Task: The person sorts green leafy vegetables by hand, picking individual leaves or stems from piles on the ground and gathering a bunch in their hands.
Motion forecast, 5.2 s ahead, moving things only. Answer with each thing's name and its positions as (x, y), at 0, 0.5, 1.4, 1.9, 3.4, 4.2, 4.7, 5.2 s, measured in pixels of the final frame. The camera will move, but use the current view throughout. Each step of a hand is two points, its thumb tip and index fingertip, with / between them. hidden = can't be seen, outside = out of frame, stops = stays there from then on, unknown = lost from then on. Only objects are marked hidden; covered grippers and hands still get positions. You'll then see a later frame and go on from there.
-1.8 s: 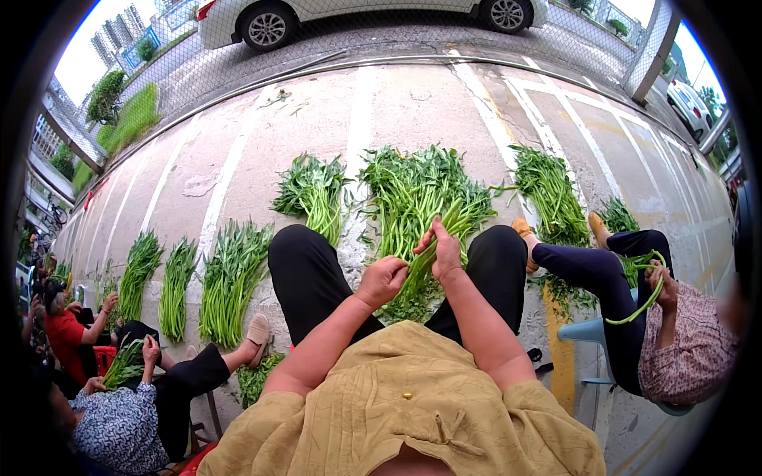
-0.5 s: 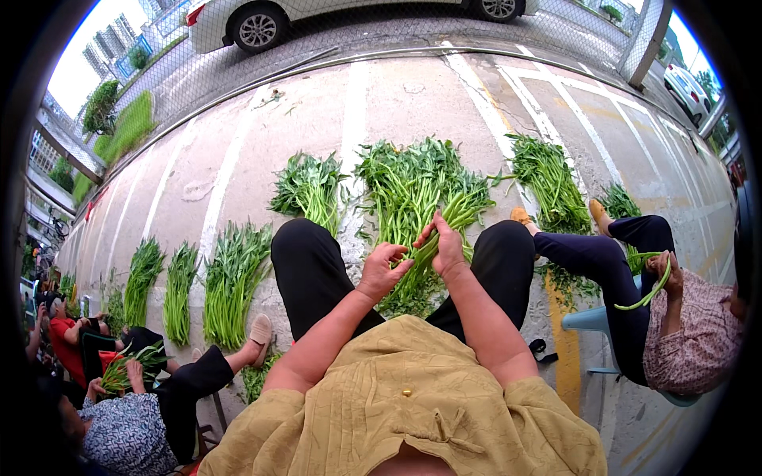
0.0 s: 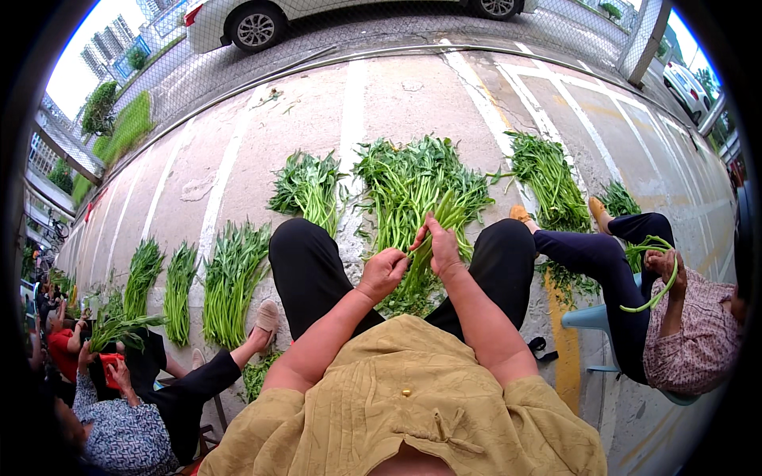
bunch of green water spinach stems: (425, 251) (422, 252) (418, 250) (395, 243) (379, 236) stops
left hand: (406, 260)/(405, 261) (404, 265)/(402, 265) (414, 275)/(420, 247) (410, 260)/(415, 257) (394, 243)/(394, 246) stops
right hand: (430, 213)/(425, 226) (414, 222)/(414, 237) (415, 223)/(399, 238) (408, 229)/(398, 224) (410, 247)/(407, 247) (401, 239)/(401, 237) (405, 240)/(401, 237) (397, 249)/(395, 250)

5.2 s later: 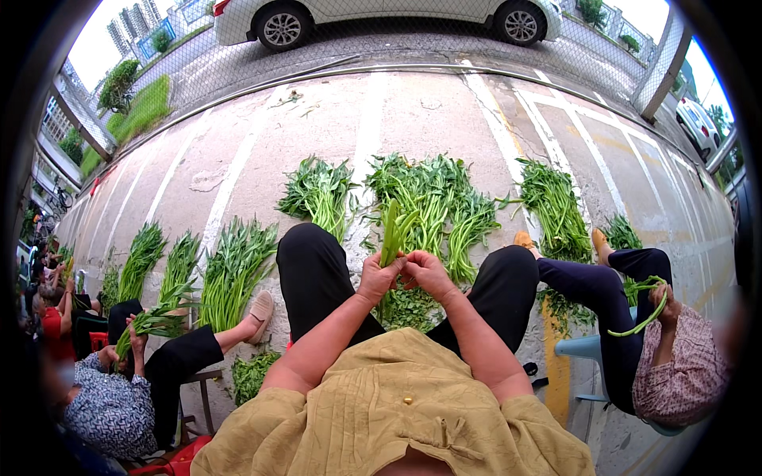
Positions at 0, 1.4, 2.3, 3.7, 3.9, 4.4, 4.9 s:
bunch of green water spinach stems: (391, 248) (393, 247) (389, 249) (405, 257) (394, 248) (396, 249) (401, 254)
right hand: (404, 263)/(402, 264) (408, 255)/(408, 253) (407, 259)/(403, 262) (419, 245)/(422, 239) (417, 248)/(419, 245) (411, 254)/(407, 254) (428, 247)/(422, 249)

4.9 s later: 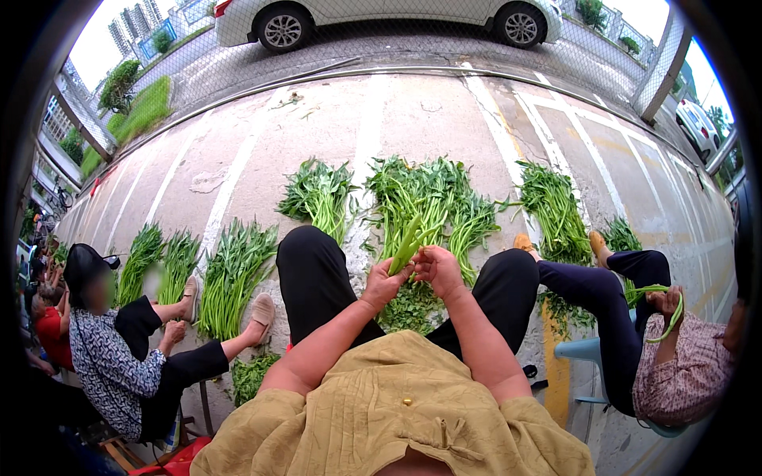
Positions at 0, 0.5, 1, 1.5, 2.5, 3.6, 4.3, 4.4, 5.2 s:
right hand: (428, 249)/(422, 250) (413, 254)/(416, 253) (415, 253)/(416, 256) (420, 257)/(417, 256) (415, 251)/(417, 252) (411, 254)/(416, 246) (418, 251)/(418, 252) (419, 251)/(418, 251) (414, 255)/(416, 253)

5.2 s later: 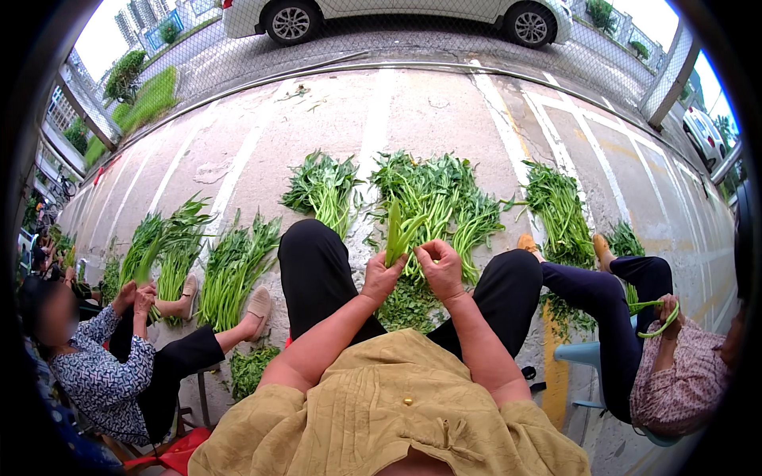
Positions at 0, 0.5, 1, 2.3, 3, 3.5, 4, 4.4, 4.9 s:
bunch of green water spinach stems: (394, 248) (409, 255) (411, 253) (397, 248) (409, 256) (383, 246) (386, 247) (391, 247) (413, 259)
left hand: (407, 256)/(406, 258) (415, 268)/(415, 264) (417, 267)/(418, 262) (411, 259)/(408, 264) (416, 270)/(415, 265) (403, 253)/(402, 252) (406, 259)/(406, 246) (403, 262)/(407, 259) (418, 289)/(414, 289)
right hand: (418, 252)/(420, 251) (423, 246)/(425, 244) (436, 244)/(431, 241) (411, 253)/(415, 252) (423, 246)/(423, 245) (421, 255)/(426, 254) (418, 251)/(418, 249) (417, 248)/(409, 248) (420, 257)/(400, 242)

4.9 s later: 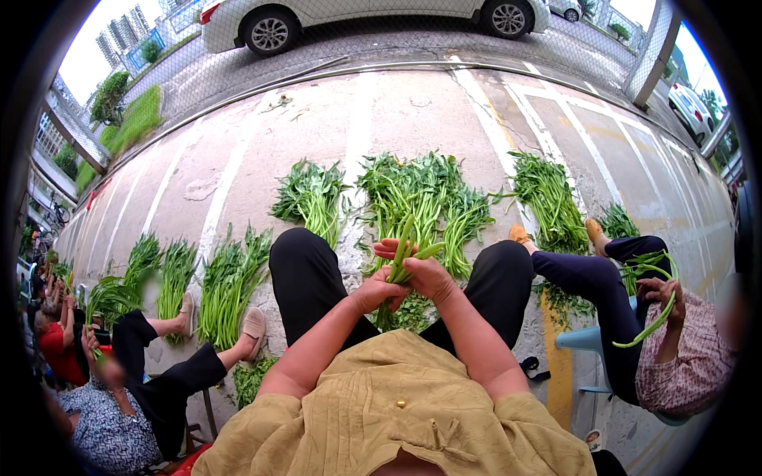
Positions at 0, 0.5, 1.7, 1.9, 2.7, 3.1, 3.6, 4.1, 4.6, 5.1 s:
bunch of green water spinach stems: (400, 261) (420, 258) (423, 254) (420, 248) (422, 254) (417, 254) (419, 252) (418, 253) stops
left hand: (408, 289)/(403, 289) (413, 288)/(410, 264) (409, 266)/(409, 262) (406, 265)/(405, 264) (409, 272)/(413, 273) (404, 269)/(406, 274) (391, 264)/(397, 264) (406, 266)/(401, 260) (405, 268)/(404, 265) (392, 259)/(396, 262)
right hand: (406, 258)/(385, 245) (430, 227)/(421, 233) (420, 234)/(409, 242) (415, 233)/(405, 242) (424, 228)/(415, 238) (418, 230)/(409, 240) (429, 221)/(415, 231) (419, 230)/(409, 238) (419, 235)/(412, 242) (431, 229)/(418, 239)

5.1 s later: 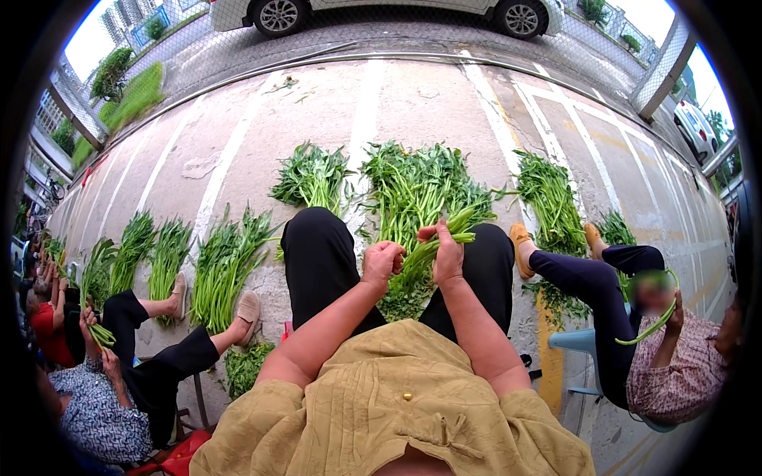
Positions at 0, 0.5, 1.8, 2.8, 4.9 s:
bunch of green water spinach stems: (429, 249) (430, 241) (429, 238) (438, 245) (484, 225)
left hand: (400, 248)/(403, 252) (420, 258)/(416, 251) (414, 251)/(413, 258) (414, 267)/(414, 260) (399, 262)/(393, 272)
right hand: (441, 220)/(427, 229) (429, 225)/(417, 236) (419, 229)/(411, 238) (451, 216)/(440, 220) (544, 194)/(531, 191)

